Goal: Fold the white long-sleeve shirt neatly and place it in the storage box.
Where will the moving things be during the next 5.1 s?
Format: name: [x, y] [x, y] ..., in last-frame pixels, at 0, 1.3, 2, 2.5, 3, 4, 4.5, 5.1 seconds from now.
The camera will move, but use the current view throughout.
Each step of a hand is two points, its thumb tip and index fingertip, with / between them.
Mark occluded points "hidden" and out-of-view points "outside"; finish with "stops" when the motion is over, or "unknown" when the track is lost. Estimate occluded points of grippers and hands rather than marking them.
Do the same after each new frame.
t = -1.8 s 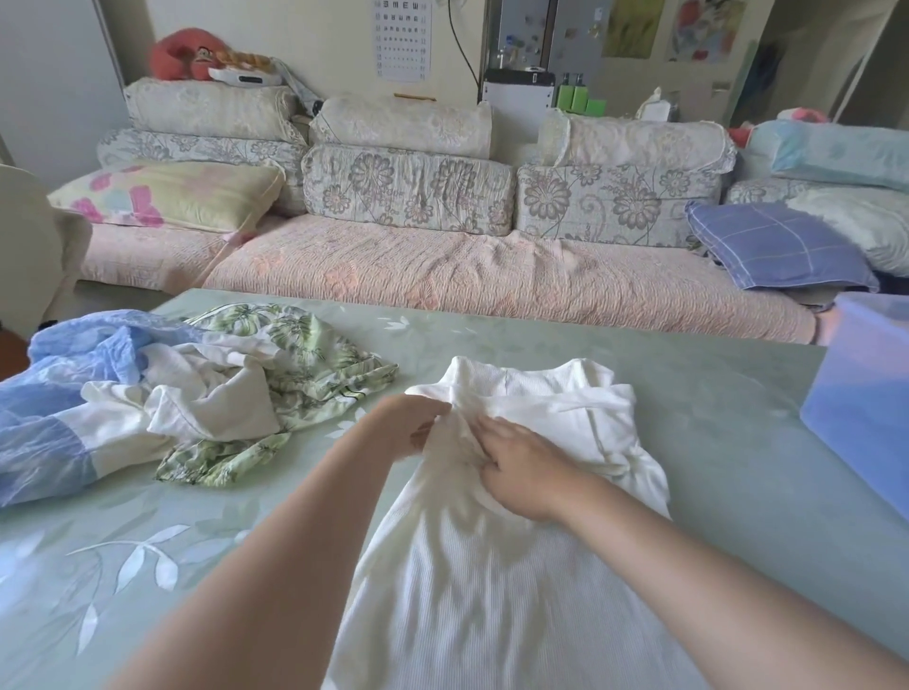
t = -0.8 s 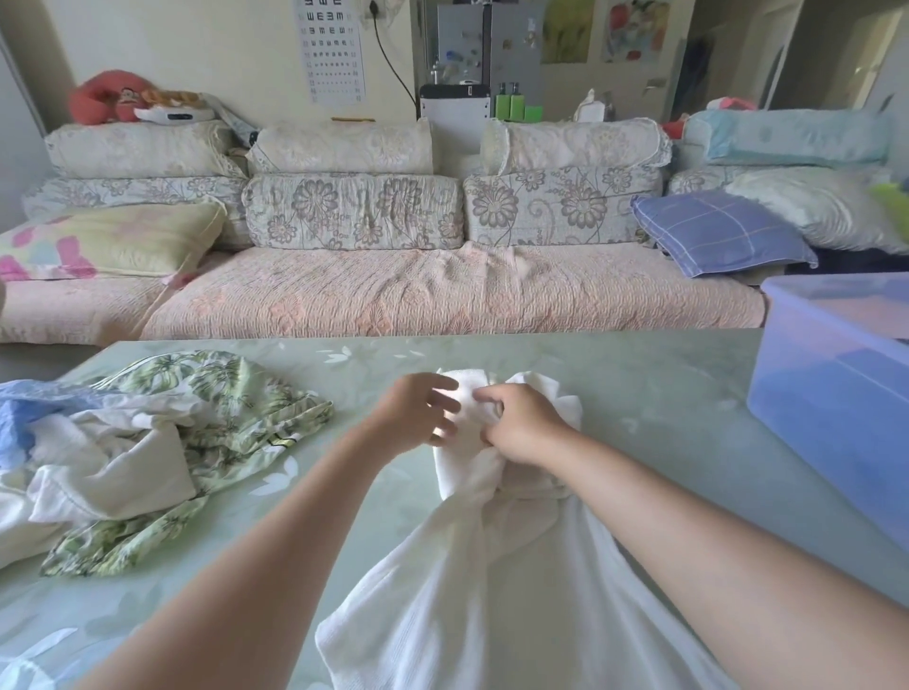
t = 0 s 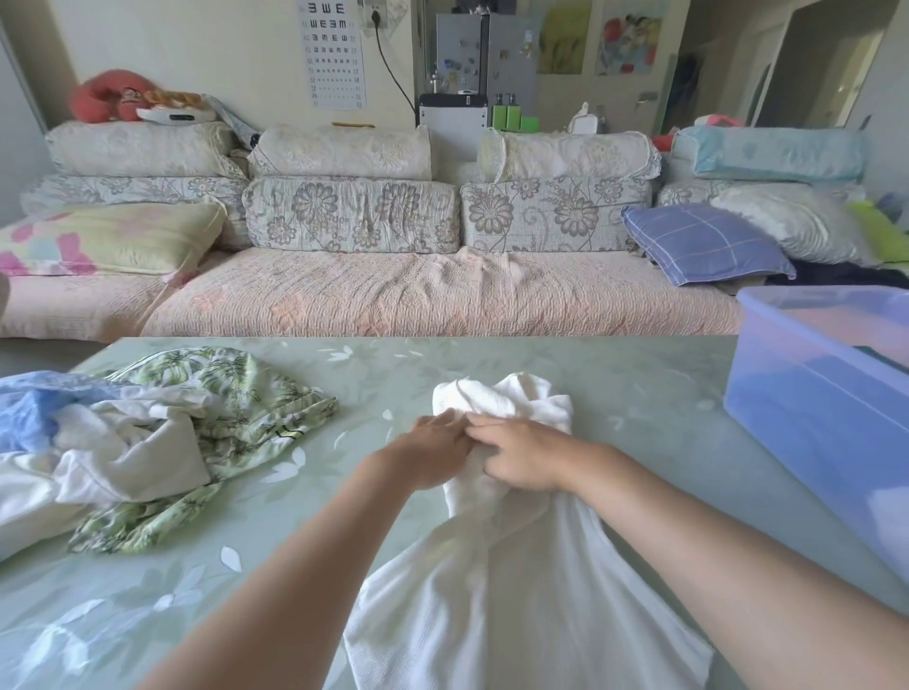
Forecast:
white long-sleeve shirt: [511, 548] [534, 614] [542, 638] [549, 640] [531, 568] [498, 542] [480, 535] [482, 544]
left hand: [465, 433]/[472, 415] [503, 670]/[456, 643] outside [509, 572]/[529, 585] [513, 444]/[511, 405] [479, 380]/[466, 360] [415, 381]/[425, 350] [446, 407]/[452, 385]
right hand: [491, 461]/[460, 424] [597, 646]/[561, 689] outside [576, 565]/[549, 571] [562, 432]/[556, 402] [484, 442]/[448, 441] [458, 432]/[444, 401] [449, 452]/[449, 408]

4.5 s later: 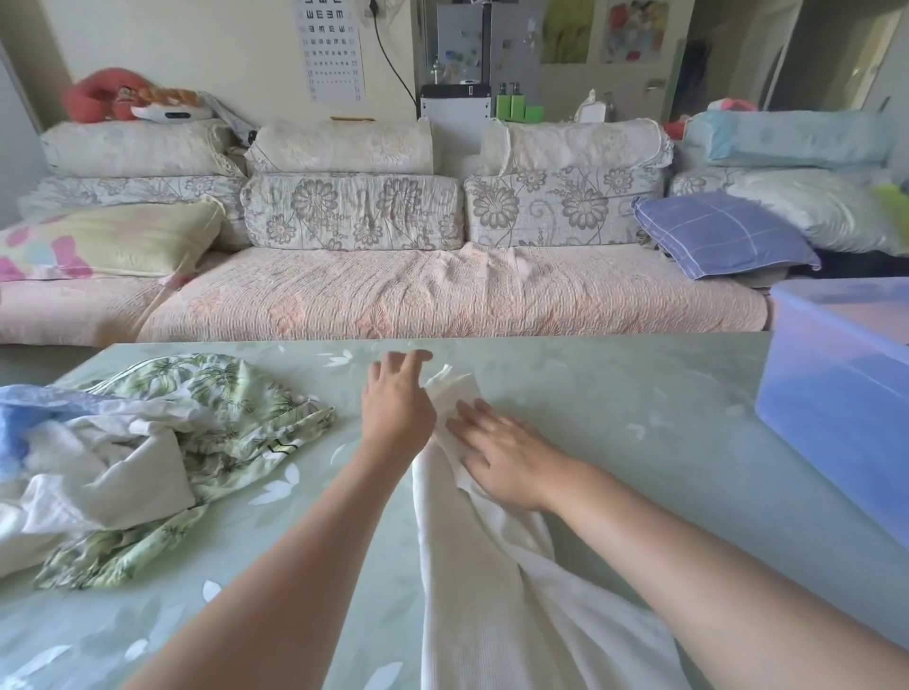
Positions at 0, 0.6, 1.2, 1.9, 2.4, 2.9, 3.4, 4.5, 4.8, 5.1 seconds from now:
white long-sleeve shirt: [490, 562] [493, 572] [522, 624] [500, 652] [493, 672] [496, 671] [474, 630] [467, 521] [462, 500] [484, 532]
left hand: [417, 390]/[427, 356] [451, 418]/[457, 394] [490, 479]/[467, 473] [480, 589]/[467, 456] [467, 598]/[464, 516] outside/[497, 636] outside/[478, 653] [485, 652]/[487, 526] [483, 671]/[474, 513] [457, 560]/[453, 561]
right hand: [465, 446]/[448, 412] [454, 469]/[455, 420] [553, 603]/[563, 588] [508, 560]/[468, 575] [470, 593]/[464, 489] outside/[486, 616] outside [503, 594]/[486, 550] [507, 590]/[481, 518] [528, 528]/[535, 548]

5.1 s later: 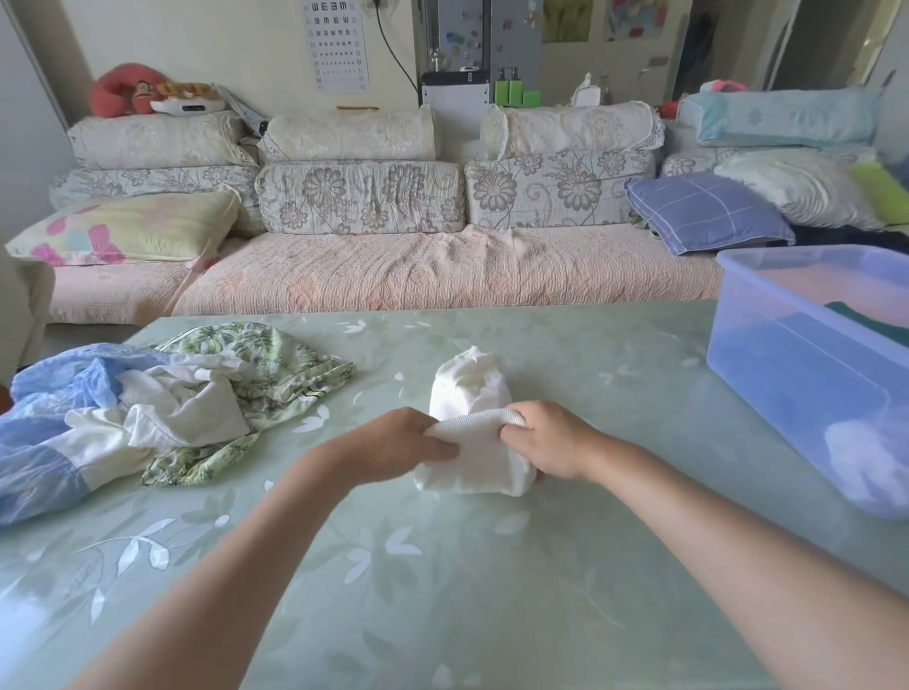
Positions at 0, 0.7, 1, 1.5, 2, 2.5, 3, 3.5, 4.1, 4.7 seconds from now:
white long-sleeve shirt: [473, 431] [479, 417] [478, 417] [474, 422] [474, 422] [471, 428] [470, 473] [479, 491] [535, 512] [527, 539]
left hand: [454, 449]/[451, 453] [492, 464]/[480, 385] [479, 479]/[478, 404] [465, 474]/[476, 436] [465, 368]/[471, 346] [456, 383]/[465, 376] [440, 430]/[454, 415] [465, 471]/[441, 401] [550, 564]/[536, 489] [565, 554]/[531, 507]
right hand: [505, 430]/[511, 444] [495, 412]/[476, 392] [487, 405]/[480, 391] [500, 452]/[505, 441] [495, 388]/[493, 362] [474, 395]/[474, 374] [475, 418]/[498, 394] [466, 463]/[477, 415] [568, 543]/[539, 468] [576, 546]/[522, 432]

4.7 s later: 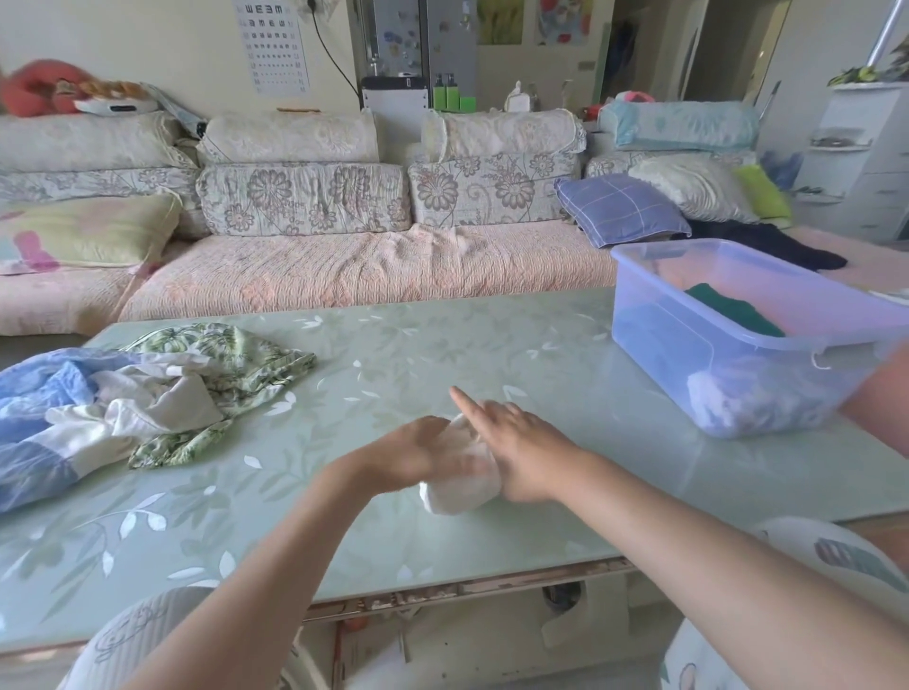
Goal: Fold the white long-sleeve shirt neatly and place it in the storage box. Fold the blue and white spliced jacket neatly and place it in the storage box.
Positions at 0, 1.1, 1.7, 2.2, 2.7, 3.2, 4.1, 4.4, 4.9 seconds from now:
white long-sleeve shirt: [462, 467] [759, 305] [748, 365] [747, 372] [743, 373] [733, 377] [741, 365] [754, 359] [754, 359]
left hand: [485, 467]/[465, 446] [810, 291]/[771, 263] [773, 319]/[750, 324] [747, 325]/[747, 332] [737, 328]/[733, 342] [769, 336]/[743, 344] [783, 316]/[769, 324] [762, 259]/[753, 256] [470, 264]/[472, 264]
right hand: [500, 471]/[456, 391] [827, 282]/[781, 254] [792, 319]/[758, 313] [802, 327]/[770, 335] [826, 332]/[768, 330] [807, 355]/[787, 366] [798, 320]/[764, 321] [787, 255]/[760, 263] [496, 267]/[484, 267]

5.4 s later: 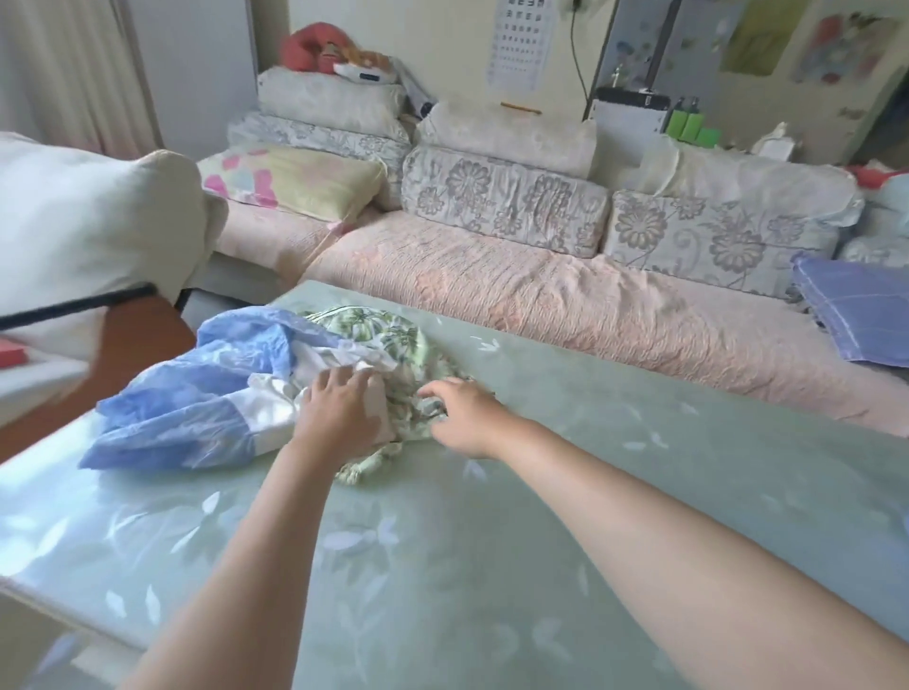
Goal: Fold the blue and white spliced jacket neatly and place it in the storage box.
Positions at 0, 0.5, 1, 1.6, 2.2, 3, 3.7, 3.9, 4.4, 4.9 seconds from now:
blue and white jacket: [249, 396] [219, 393] [363, 433] [571, 588] [609, 577] [652, 594] [651, 646] [637, 625] [630, 559] [687, 613]
left hand: [372, 416]/[370, 368] [358, 404]/[345, 396] [413, 394]/[438, 375] [573, 474]/[610, 477] [478, 431]/[493, 427] [464, 480]/[458, 505] [486, 548]/[471, 562] [562, 527]/[530, 532] [549, 509]/[567, 477] [683, 624]/[620, 582]
right hand: [436, 424]/[420, 393] [367, 407]/[346, 387] [543, 395]/[523, 379] [697, 542]/[653, 497] [706, 525]/[675, 502] [752, 611]/[749, 614] [735, 667]/[725, 665] [662, 537]/[621, 518] [670, 541]/[673, 509] [687, 540]/[650, 515]

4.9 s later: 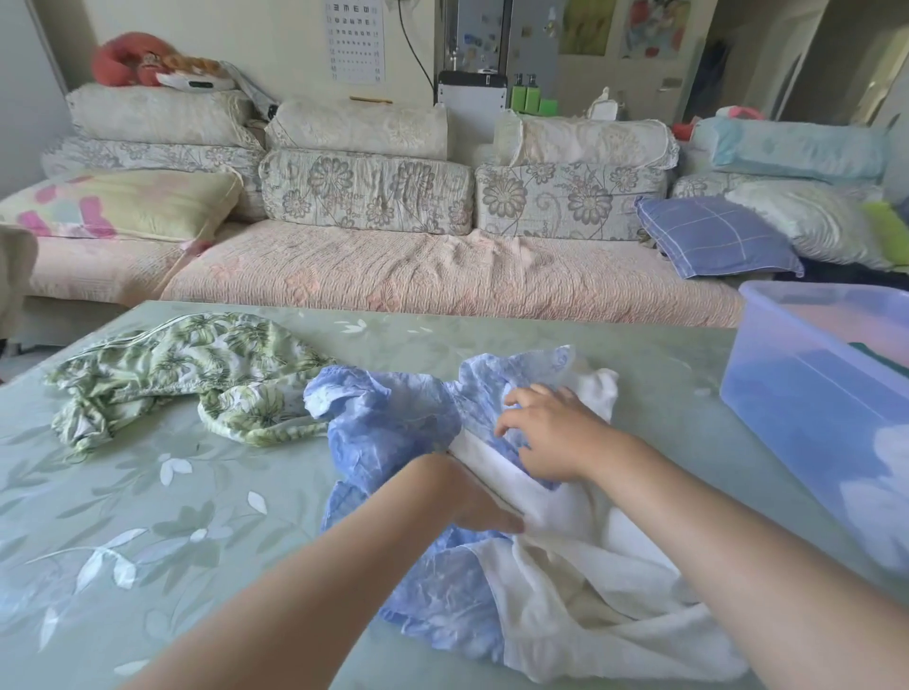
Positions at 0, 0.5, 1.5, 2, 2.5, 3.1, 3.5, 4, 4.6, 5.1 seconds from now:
blue and white jacket: [504, 505] [539, 480] [560, 467] [544, 458] [540, 462] [517, 454] [513, 455] [475, 434] [475, 434] [479, 417]
left hand: [518, 521]/[471, 504] [481, 432]/[481, 409] [420, 412]/[432, 373] [377, 384]/[385, 388] [389, 441]/[394, 426] [287, 402]/[266, 339] [478, 463]/[466, 430] [402, 414]/[392, 388] [554, 536]/[525, 492] [425, 444]/[459, 452]
right hand: [525, 447]/[495, 436] [571, 450]/[594, 449] [483, 465]/[503, 455] [472, 370]/[462, 370] [443, 455]/[425, 434] [384, 404]/[362, 360] [516, 449]/[504, 428] [511, 442]/[519, 399] [554, 493]/[554, 511] [516, 487]/[505, 443]

